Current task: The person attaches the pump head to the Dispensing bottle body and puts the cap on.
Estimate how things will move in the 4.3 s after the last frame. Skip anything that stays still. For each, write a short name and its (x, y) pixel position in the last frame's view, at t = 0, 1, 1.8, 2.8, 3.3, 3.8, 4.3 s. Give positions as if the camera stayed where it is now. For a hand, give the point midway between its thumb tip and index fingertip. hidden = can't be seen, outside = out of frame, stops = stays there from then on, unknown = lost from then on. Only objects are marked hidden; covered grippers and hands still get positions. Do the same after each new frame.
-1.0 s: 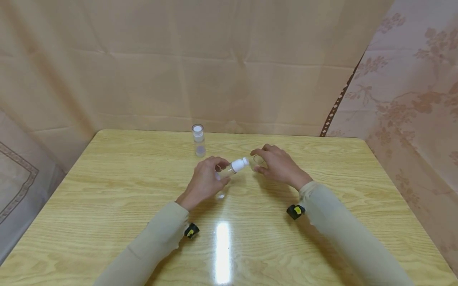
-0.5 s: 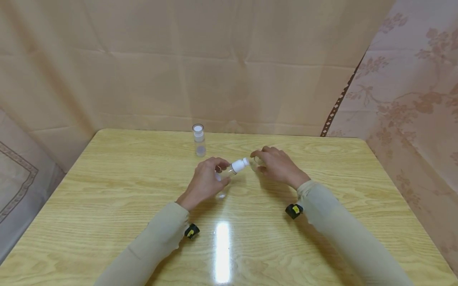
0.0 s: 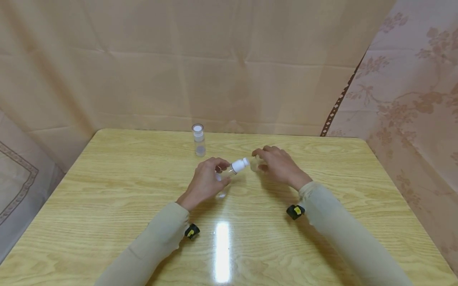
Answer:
clear dispensing bottle with white pump head: (229, 171) (229, 170) (230, 171) (235, 170) (236, 170) (235, 166) (234, 161)
clear plastic bottle cap: (255, 163) (258, 158) (253, 159) (248, 165) (249, 164) (247, 157) (241, 149)
left hand: (231, 173) (230, 172) (232, 173) (238, 173) (240, 172) (239, 168) (239, 161)

